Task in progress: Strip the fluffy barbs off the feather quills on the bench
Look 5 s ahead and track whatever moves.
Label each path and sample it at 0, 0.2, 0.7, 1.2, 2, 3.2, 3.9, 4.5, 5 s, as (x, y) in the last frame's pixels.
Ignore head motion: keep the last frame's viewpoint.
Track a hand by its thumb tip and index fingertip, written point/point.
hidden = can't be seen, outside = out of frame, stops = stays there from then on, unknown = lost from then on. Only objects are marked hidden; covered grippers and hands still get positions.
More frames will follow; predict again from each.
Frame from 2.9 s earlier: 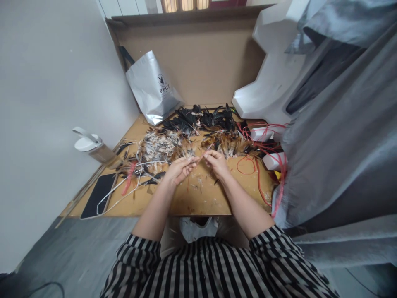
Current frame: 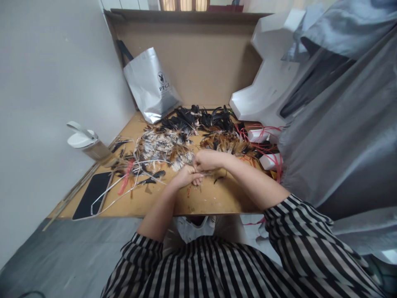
small bunch of brown feathers: (202, 172) (203, 167) (194, 159) (194, 163) (197, 165) (197, 162) (198, 156) (196, 161) (201, 160)
left hand: (204, 176)/(202, 181) (201, 170)/(201, 175) (192, 160)/(192, 163) (192, 163)/(195, 165) (189, 162)/(190, 160) (193, 160)/(194, 163) (196, 163)/(196, 165) (196, 163)/(196, 166) (200, 168)/(199, 169)
right hand: (197, 170)/(199, 171) (200, 162)/(200, 163) (195, 163)/(195, 166) (196, 166)/(197, 172) (199, 169)/(199, 173) (198, 166)/(199, 170) (200, 160)/(200, 164) (195, 163)/(195, 166) (200, 160)/(200, 161)

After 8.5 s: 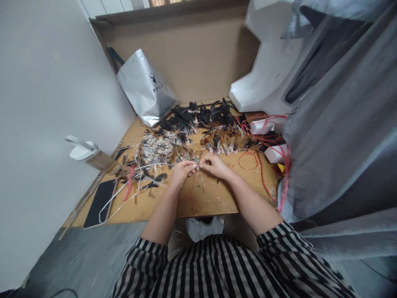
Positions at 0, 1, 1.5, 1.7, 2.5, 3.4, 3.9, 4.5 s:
right hand: (201, 166)/(201, 167) (200, 166)/(198, 168) (199, 167)/(196, 167) (199, 166)/(197, 167) (200, 166)/(200, 166) (201, 159)/(203, 161) (202, 156)/(203, 158) (198, 162)/(198, 160)

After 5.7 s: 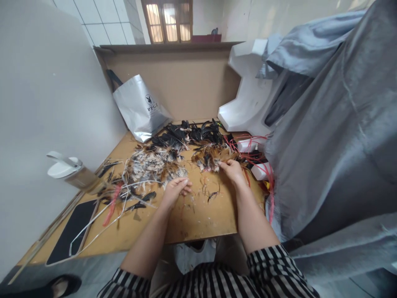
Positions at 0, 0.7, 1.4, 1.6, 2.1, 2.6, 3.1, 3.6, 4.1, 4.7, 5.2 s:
left hand: (188, 181)/(189, 181) (186, 182)/(188, 181) (176, 177)/(178, 176) (169, 175)/(171, 175) (163, 173)/(167, 174) (165, 173)/(168, 173) (172, 170)/(172, 169) (179, 174)/(180, 173) (173, 174)/(174, 174) stops
right hand: (218, 162)/(221, 167) (232, 157)/(236, 152) (226, 158)/(226, 152) (210, 165)/(208, 161) (182, 173)/(181, 176) (183, 169)/(184, 171) (182, 167)/(184, 169) (180, 166)/(182, 170) (177, 168)/(180, 170) (174, 173)/(176, 173) (176, 169)/(177, 170)

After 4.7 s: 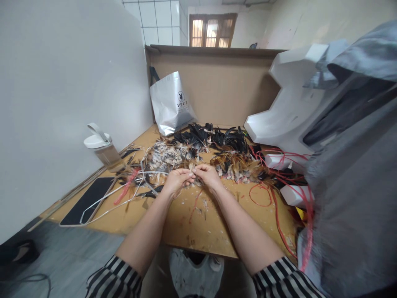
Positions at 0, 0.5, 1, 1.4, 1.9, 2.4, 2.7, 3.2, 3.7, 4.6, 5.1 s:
left hand: (194, 174)/(193, 174) (192, 173)/(191, 173) (186, 169)/(186, 169) (187, 170)/(187, 169) (187, 172)/(187, 171) (188, 171)/(188, 170) (188, 169)/(187, 169) (187, 170)/(187, 166) (185, 171)/(185, 169) (185, 170)/(185, 168) (189, 170)/(189, 169)
right hand: (193, 169)/(194, 171) (195, 166)/(195, 168) (196, 167)/(202, 171) (197, 158)/(200, 161) (193, 157)/(195, 160) (191, 159)/(192, 162) (189, 160)/(191, 164) (190, 158)/(192, 162) (193, 156)/(195, 158) (187, 164)/(190, 167) (187, 164)/(190, 166)

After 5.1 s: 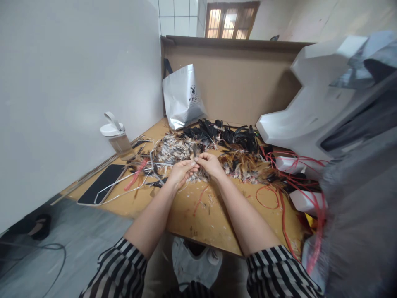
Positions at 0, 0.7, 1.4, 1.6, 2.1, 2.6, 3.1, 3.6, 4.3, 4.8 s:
right hand: (195, 159)/(198, 161) (197, 160)/(196, 159) (196, 165)/(198, 164) (198, 159)/(201, 161) (197, 159)/(199, 162) (205, 155)/(205, 158) (197, 160)/(201, 164) (198, 161)/(198, 164) (201, 166)/(203, 169) (200, 161)/(202, 163)

